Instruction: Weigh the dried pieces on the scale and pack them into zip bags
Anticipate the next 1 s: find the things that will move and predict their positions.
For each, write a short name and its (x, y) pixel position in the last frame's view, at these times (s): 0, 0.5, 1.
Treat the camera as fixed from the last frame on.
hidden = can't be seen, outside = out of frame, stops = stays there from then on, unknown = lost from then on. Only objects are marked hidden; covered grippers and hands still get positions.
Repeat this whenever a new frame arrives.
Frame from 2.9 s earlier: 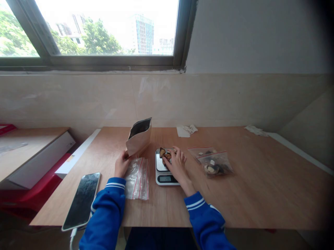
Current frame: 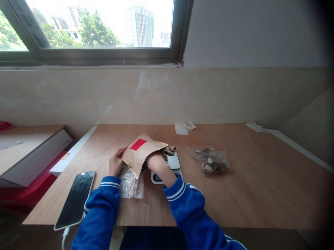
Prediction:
brown paper pouch with red label: (141, 153) (139, 151) (132, 135)
handful of dried brown pieces: hidden (145, 155) (168, 160)

